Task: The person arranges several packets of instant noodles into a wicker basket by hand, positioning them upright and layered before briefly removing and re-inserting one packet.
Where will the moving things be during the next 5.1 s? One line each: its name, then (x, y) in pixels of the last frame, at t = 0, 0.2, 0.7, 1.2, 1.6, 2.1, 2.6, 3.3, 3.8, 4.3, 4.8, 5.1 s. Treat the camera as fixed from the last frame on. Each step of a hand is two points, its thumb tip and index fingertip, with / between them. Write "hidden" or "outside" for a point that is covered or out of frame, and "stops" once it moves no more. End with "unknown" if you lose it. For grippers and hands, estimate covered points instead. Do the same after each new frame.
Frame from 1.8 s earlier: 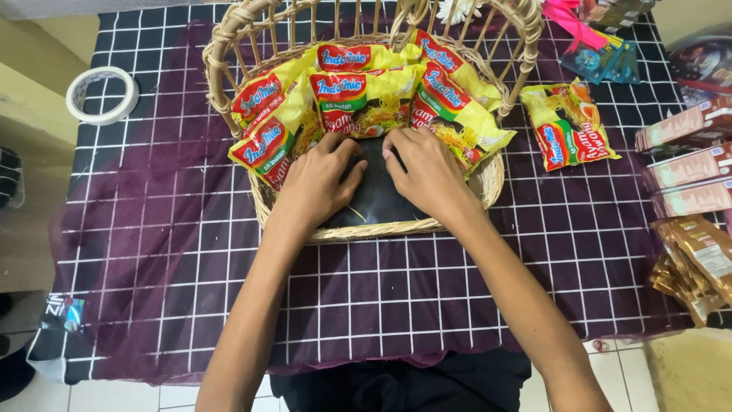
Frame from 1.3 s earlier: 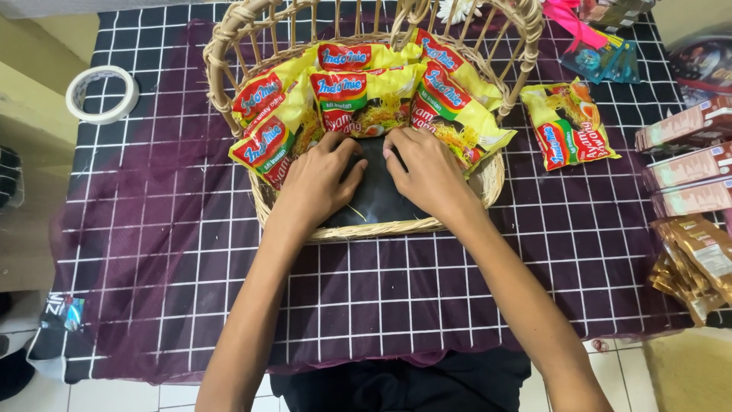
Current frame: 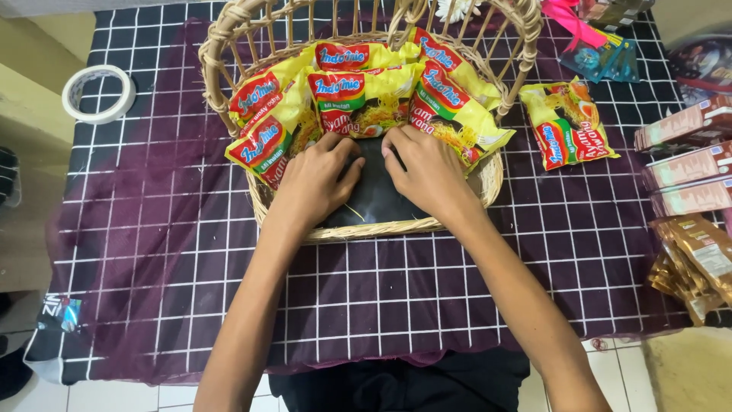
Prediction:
right hand: (386, 151)/(388, 153) (388, 152)/(385, 147) (388, 152)/(384, 136) (389, 152)/(387, 148) (388, 151)/(388, 151) (389, 151)/(388, 151) (390, 150)/(387, 150) (394, 149)/(392, 148) (397, 157)/(390, 152) (396, 160)/(391, 152) (412, 171)/(388, 143) (403, 165)/(387, 147)

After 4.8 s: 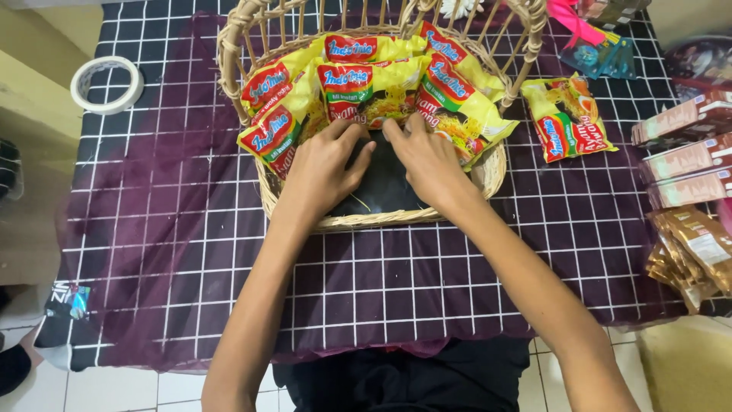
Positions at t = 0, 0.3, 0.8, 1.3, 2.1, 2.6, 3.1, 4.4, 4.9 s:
left hand: (371, 151)/(365, 142) (369, 151)/(365, 142) (368, 149)/(359, 144) (364, 150)/(356, 144) (367, 149)/(362, 137) (364, 149)/(357, 139) (364, 152)/(356, 145) (369, 159)/(371, 116) (369, 158)/(371, 115)
right hand: (416, 162)/(393, 134) (408, 156)/(392, 137) (388, 134)/(388, 128) (396, 134)/(387, 131) (386, 141)/(373, 132) (388, 142)/(380, 133) (395, 143)/(390, 134) (398, 137)/(383, 123) (399, 138)/(383, 121)

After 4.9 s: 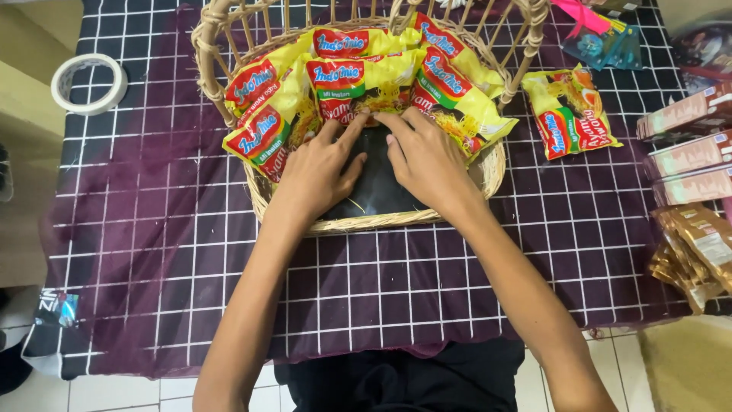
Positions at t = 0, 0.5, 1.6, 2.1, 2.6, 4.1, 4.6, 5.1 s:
left hand: (363, 159)/(365, 114) (361, 161)/(365, 112) (360, 161)/(364, 112) (358, 162)/(363, 112) (359, 161)/(363, 107) (289, 122)/(292, 75) (359, 136)/(354, 116) (365, 149)/(361, 123)
right hand: (393, 138)/(377, 120) (389, 134)/(377, 120) (392, 132)/(381, 124) (389, 133)/(379, 123) (392, 132)/(380, 122) (440, 109)/(435, 75) (397, 112)/(395, 111) (391, 134)/(383, 117)

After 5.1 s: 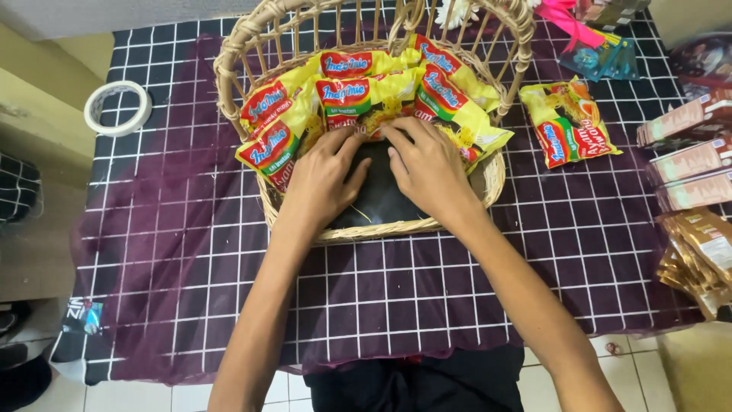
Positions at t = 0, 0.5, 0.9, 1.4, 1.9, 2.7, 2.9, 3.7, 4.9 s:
yellow Indomie instant noodle packet: (568, 122) (568, 122) (568, 122) (568, 122) (568, 122) (568, 122) (568, 122) (568, 122) (655, 128)
left hand: (368, 163)/(364, 139) (352, 157)/(326, 175) (348, 160)/(333, 155) (350, 164)/(343, 140) (347, 162)/(344, 139) (345, 163)/(344, 138) (353, 163)/(349, 141) unknown
right hand: (392, 148)/(384, 133) (417, 134)/(430, 153) (412, 137)/(429, 155) (415, 145)/(397, 123) (413, 150)/(392, 121) (411, 149)/(394, 120) (410, 146)/(400, 123) (571, 152)/(577, 137) (671, 154)/(669, 156)

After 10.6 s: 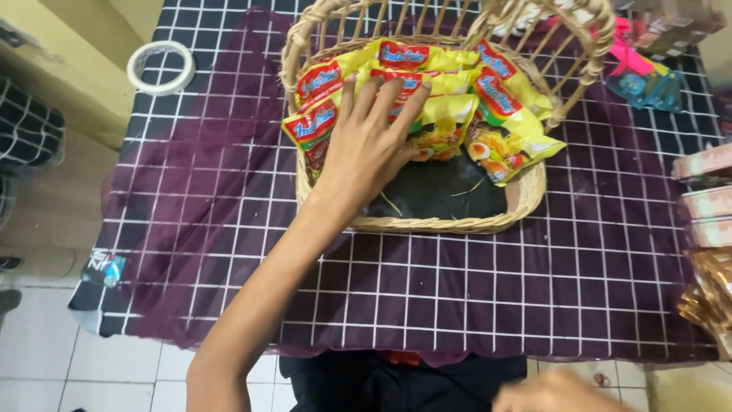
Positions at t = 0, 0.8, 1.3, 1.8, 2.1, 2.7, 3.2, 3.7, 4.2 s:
left hand: (413, 149)/(423, 85) (413, 140)/(406, 94) (408, 133)/(401, 85) (408, 162)/(399, 156) (404, 151)/(399, 148) (410, 166)/(408, 158) (408, 165)/(410, 156) (412, 155)/(413, 142) (406, 141)/(415, 104)
right hand: outside (431, 142)/(445, 99) (433, 140)/(457, 96) (428, 148)/(417, 140) (434, 145)/(419, 129) (428, 160)/(420, 150) (432, 162)/(420, 147) (446, 146)/(436, 145) (453, 135)/(442, 114)

